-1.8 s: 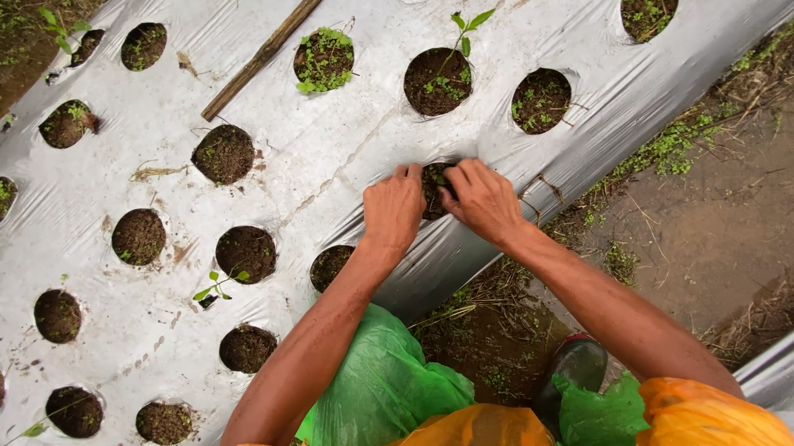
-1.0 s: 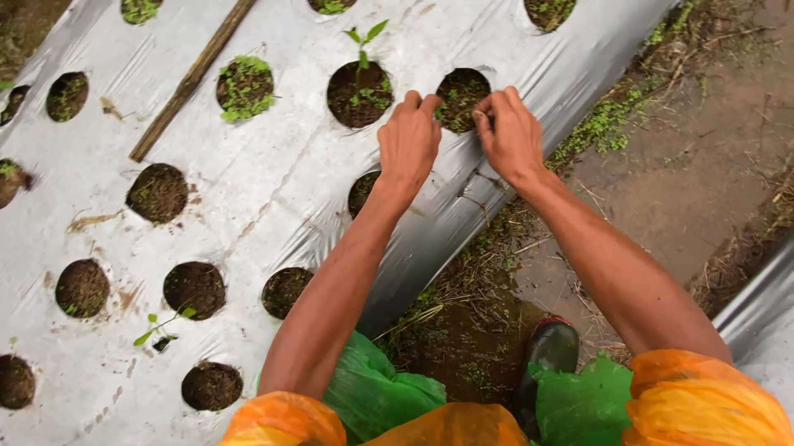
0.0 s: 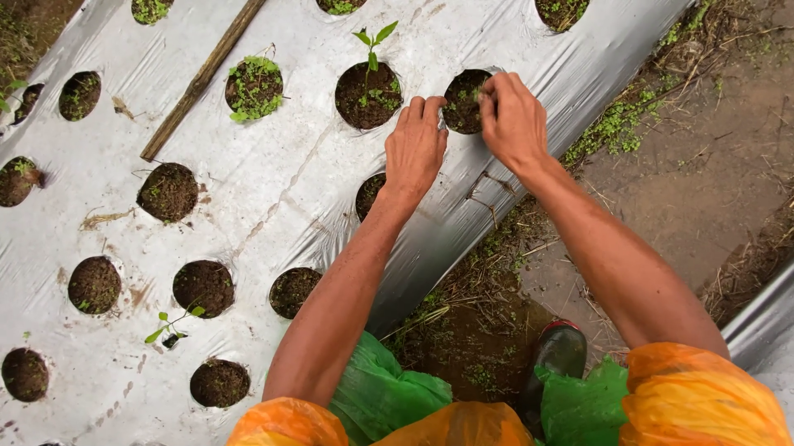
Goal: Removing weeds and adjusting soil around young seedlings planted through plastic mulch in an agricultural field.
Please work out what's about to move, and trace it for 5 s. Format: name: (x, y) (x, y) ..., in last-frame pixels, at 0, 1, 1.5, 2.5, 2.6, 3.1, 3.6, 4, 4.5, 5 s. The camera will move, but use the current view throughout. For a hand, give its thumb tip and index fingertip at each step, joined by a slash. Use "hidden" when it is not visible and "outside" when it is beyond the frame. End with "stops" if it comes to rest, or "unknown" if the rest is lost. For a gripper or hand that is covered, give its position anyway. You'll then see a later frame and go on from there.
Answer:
left hand: (443, 131)/(443, 104) (445, 133)/(444, 105) (445, 132)/(443, 104) (442, 130)/(444, 103) (441, 130)/(443, 104) (440, 130)/(442, 102) (444, 135)/(437, 86) stops
right hand: (490, 97)/(485, 99) (467, 107)/(457, 108) (478, 130)/(480, 108) (491, 93)/(482, 107) (493, 92)/(491, 90) (485, 94)/(476, 82) (449, 113)/(445, 107) (460, 131)/(451, 104) (496, 90)/(477, 69) (462, 107)/(461, 88)

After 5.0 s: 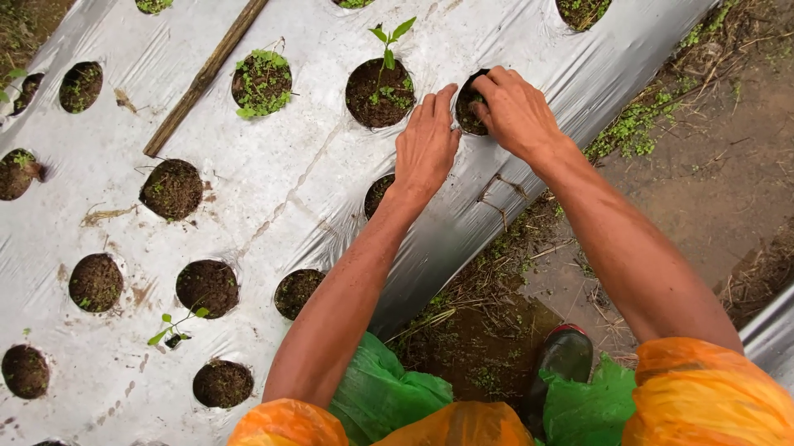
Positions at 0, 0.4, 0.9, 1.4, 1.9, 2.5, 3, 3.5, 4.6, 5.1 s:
right hand: (475, 105)/(475, 86) (512, 103)/(508, 97) (478, 100)/(476, 88) (490, 124)/(501, 103) (483, 126)/(477, 110) (483, 128)/(470, 111) (499, 100)/(486, 96) (515, 110)/(499, 113) (516, 88)/(502, 81) (495, 113)/(490, 110)

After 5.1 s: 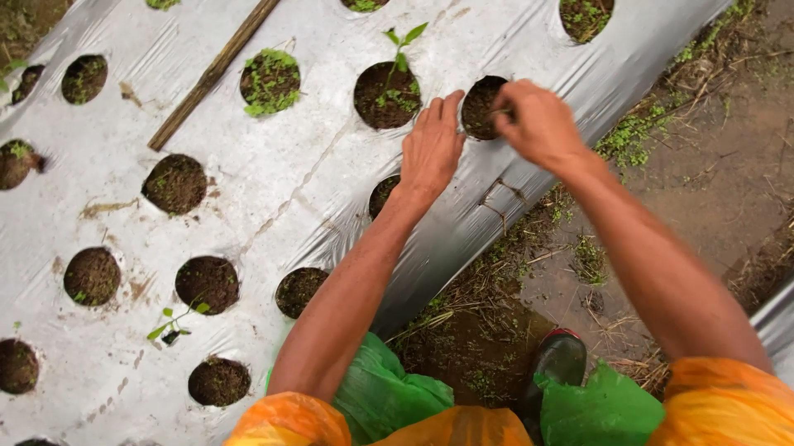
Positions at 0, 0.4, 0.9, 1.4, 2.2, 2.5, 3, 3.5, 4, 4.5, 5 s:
left hand: (465, 135)/(460, 93) (438, 142)/(455, 109) (269, 146)/(262, 136) (255, 137)/(242, 128) (260, 137)/(243, 119) (255, 136)/(239, 119) (254, 136)/(234, 121) stops
right hand: (497, 119)/(492, 116) (658, 193)/(658, 190) (424, 185)/(420, 183) (287, 107)/(280, 89) (268, 83)/(280, 87) (263, 108)/(263, 111) (271, 94)/(263, 103) (294, 66)/(278, 60) (281, 69)/(263, 62) (268, 78)/(247, 64) (278, 80)/(256, 70)

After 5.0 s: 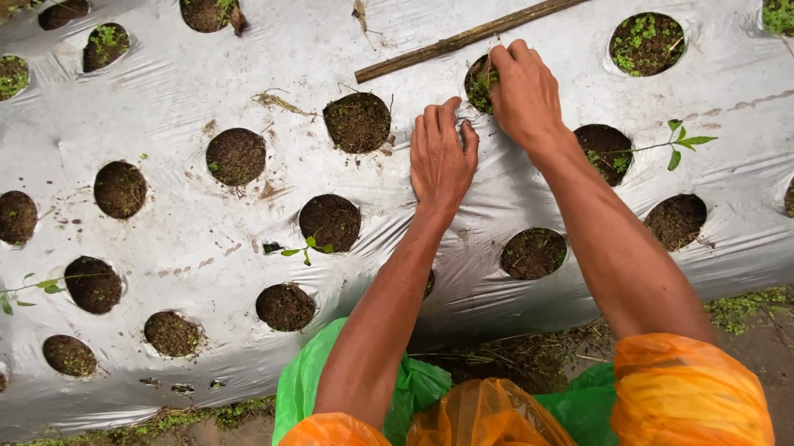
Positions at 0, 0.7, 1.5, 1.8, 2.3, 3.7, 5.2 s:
leafy green weed clump: (483, 84) (486, 92) (485, 84) (496, 93) (499, 93) (482, 102) (498, 86)
right hand: (508, 84)/(497, 65) (482, 106)/(476, 84) (480, 89)/(490, 70) (504, 102)/(498, 87) (502, 99)/(495, 93) (483, 111)/(474, 96) (497, 89)/(498, 74)

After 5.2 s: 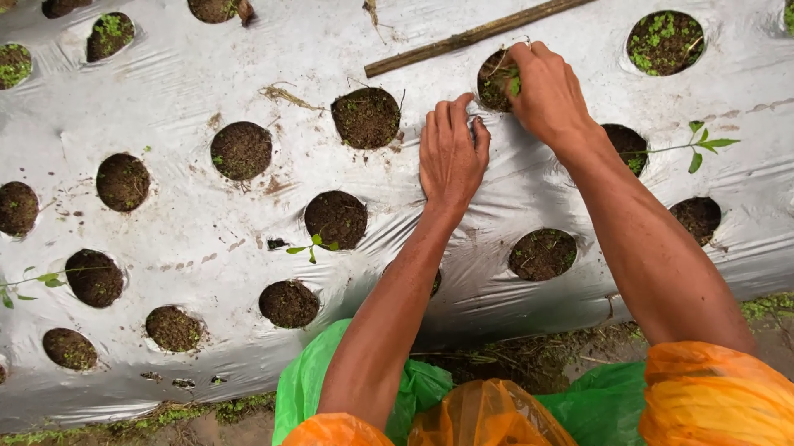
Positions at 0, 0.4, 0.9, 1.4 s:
right hand: (507, 86)/(510, 71) (525, 89)/(516, 73) (509, 112)/(513, 86) (500, 106)/(503, 87)

